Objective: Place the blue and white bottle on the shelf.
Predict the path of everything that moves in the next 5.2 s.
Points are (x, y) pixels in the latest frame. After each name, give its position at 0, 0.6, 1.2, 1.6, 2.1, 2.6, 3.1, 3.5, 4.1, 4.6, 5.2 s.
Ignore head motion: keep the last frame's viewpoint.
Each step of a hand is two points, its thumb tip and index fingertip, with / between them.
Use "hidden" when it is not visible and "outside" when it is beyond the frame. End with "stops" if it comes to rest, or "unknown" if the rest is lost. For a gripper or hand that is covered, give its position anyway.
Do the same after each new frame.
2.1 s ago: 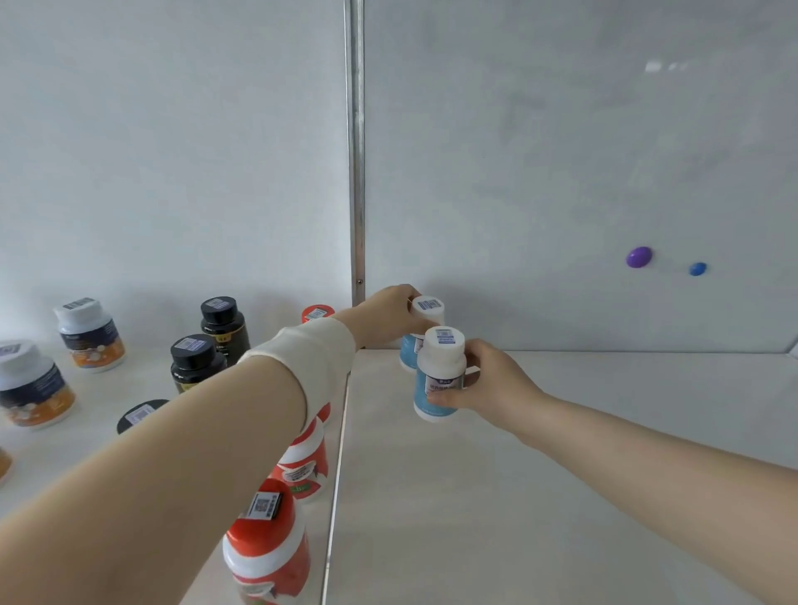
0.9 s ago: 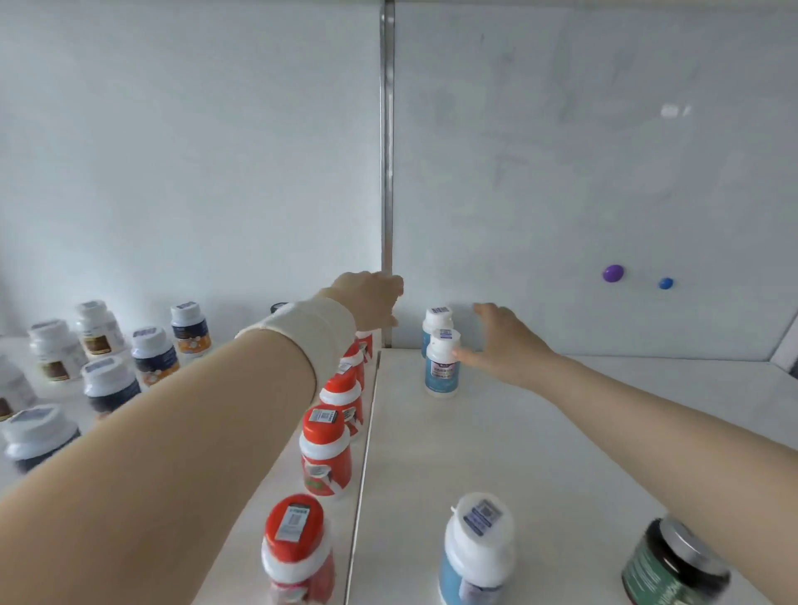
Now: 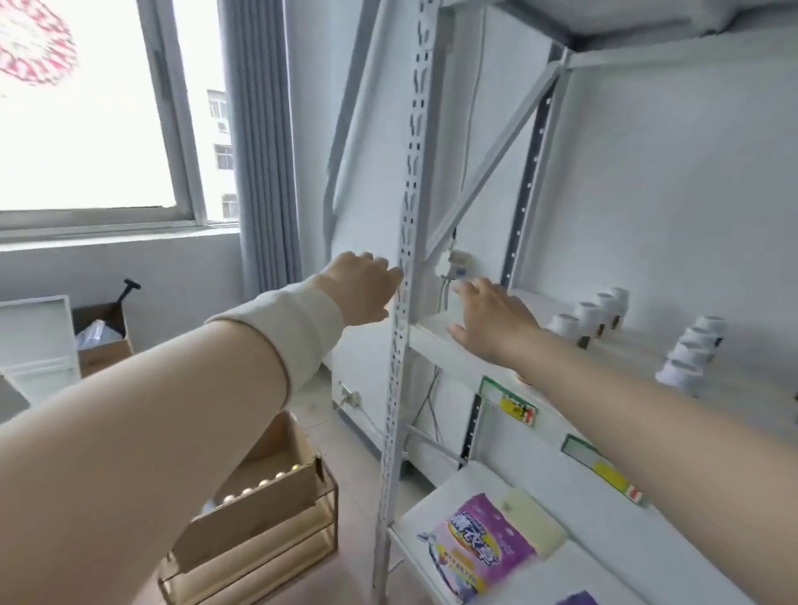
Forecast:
blue and white bottle: hidden (185, 509) (185, 509) (185, 509) (190, 519) (196, 504) (207, 418) (219, 400) (441, 545) outside outside
blue and white bottle: hidden (205, 508) (205, 508) (205, 508) (214, 503) (236, 485) (255, 425) (268, 433) outside hidden outside
left hand: (389, 301)/(393, 271) (217, 358)/(217, 342) (174, 466)/(177, 465) (185, 493)/(187, 491) (194, 512)/(193, 503) (204, 496)/(199, 489) (212, 415)/(207, 403) (223, 397)/(236, 379) (462, 540)/(482, 490) outside outside
right hand: (445, 318)/(457, 282) (260, 357)/(263, 335) (231, 456)/(234, 447) (210, 496)/(223, 492) (206, 508)/(222, 508) (225, 489)/(243, 488) (242, 428)/(257, 432) (252, 433)/(268, 435) outside unknown

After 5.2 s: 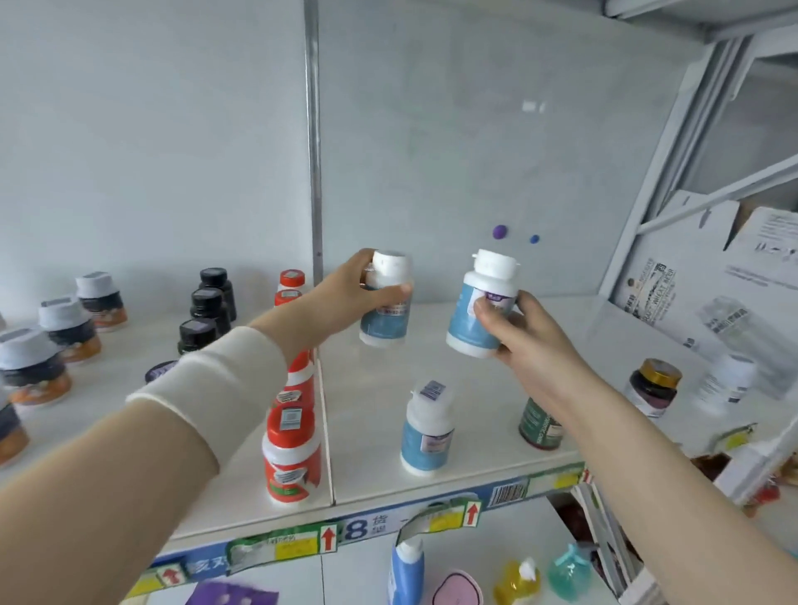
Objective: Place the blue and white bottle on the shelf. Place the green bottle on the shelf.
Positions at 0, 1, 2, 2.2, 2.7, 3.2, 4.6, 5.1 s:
blue and white bottle: (387, 298) (383, 333) stops
blue and white bottle: (483, 303) (404, 366) stops
left hand: (410, 284)/(398, 265) (397, 334)/(384, 307) (394, 311)/(371, 285) (346, 302)/(334, 272) outside unknown
right hand: (470, 302)/(474, 293) (389, 384)/(400, 352) (407, 359)/(414, 323) (407, 320)/(416, 289) outside unknown

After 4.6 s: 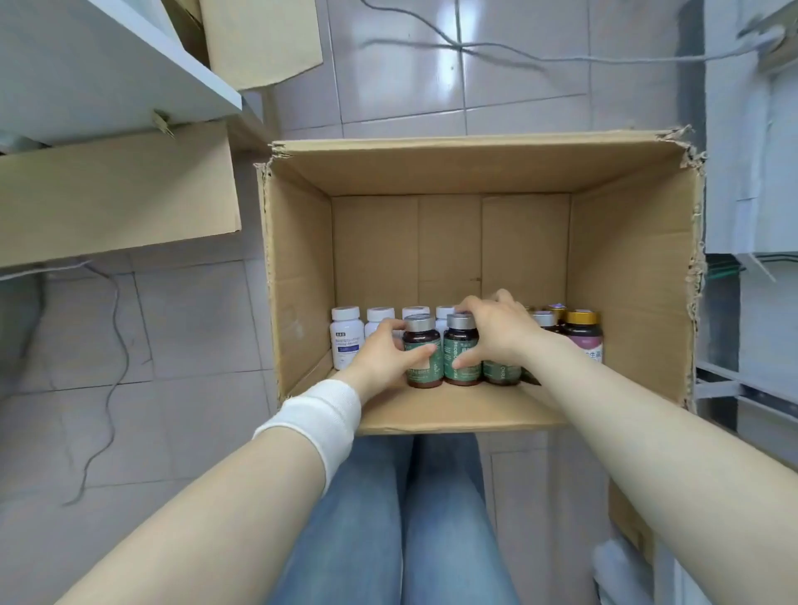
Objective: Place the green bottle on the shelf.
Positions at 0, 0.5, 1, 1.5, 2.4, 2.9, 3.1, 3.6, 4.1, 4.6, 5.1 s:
green bottle with silver cap: (421, 351) (403, 343) outside hidden hidden hidden hidden hidden hidden hidden hidden
green bottle with silver cap: (461, 348) (536, 352) hidden hidden hidden hidden hidden hidden hidden hidden hidden
right hand: (449, 362)/(456, 305) (503, 365)/(537, 284) unknown

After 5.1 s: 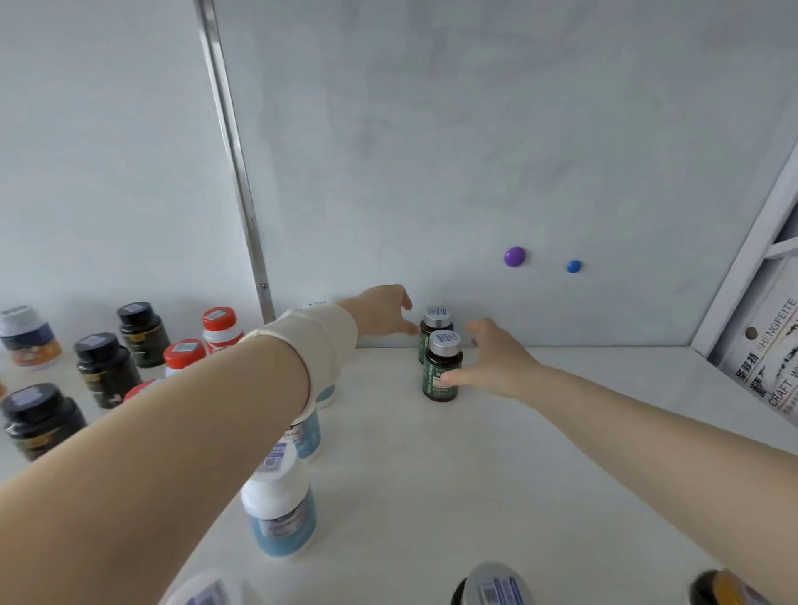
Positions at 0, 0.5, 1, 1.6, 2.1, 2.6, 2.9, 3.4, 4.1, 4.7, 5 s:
left hand: (420, 326)/(408, 304) (81, 439)/(121, 377) unknown
right hand: (438, 378)/(463, 329) (234, 488)/(258, 394) unknown

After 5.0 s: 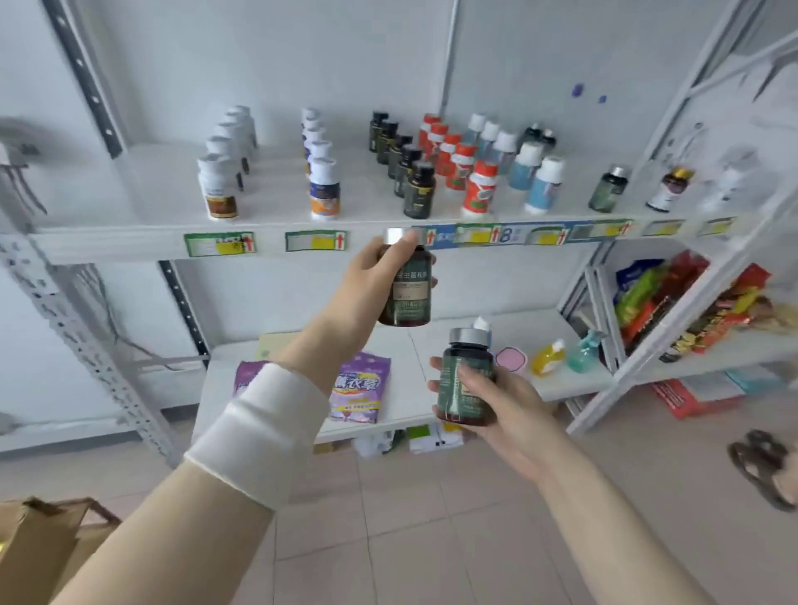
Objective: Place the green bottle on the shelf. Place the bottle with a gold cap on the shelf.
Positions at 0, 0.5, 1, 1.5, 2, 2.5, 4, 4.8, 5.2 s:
green bottle with silver cap: (405, 277) (599, 172) (630, 118) (586, 124) (559, 156) (560, 157) hidden hidden hidden
green bottle with silver cap: (466, 375) (665, 229) (697, 136) (630, 136) (585, 166) (583, 170) hidden hidden hidden
left hand: (411, 233)/(422, 247) (623, 133)/(622, 149) (661, 87)/(651, 95) (609, 101)/(592, 110) (576, 147)/(560, 146) (575, 151)/(563, 144) (16, 366)/outside outside outside
right hand: (458, 372)/(438, 358) (663, 222)/(641, 215) (702, 130)/(685, 122) (625, 136)/(625, 121) (579, 173)/(578, 157) (576, 176)/(575, 158) (160, 304)/(122, 262) outside outside

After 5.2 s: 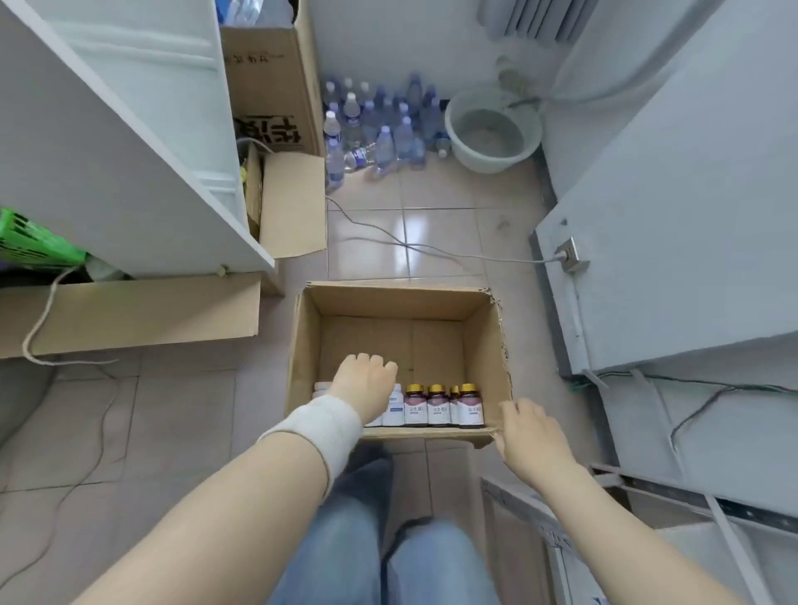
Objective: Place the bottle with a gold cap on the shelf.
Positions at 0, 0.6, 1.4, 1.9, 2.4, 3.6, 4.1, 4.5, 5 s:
dark bottle with gold cap: (415, 404) (415, 404) (412, 378) (379, 369) outside hidden hidden hidden hidden
dark bottle with gold cap: (470, 405) (470, 405) (458, 391) (470, 419) outside hidden hidden hidden hidden
left hand: (383, 386)/(385, 370) (416, 384)/(408, 375) (409, 368)/(408, 361) (378, 335)/(385, 338) outside unknown
right hand: (494, 426)/(499, 402) (459, 396)/(461, 379) (443, 392)/(463, 371) (460, 407)/(474, 396) outside unknown

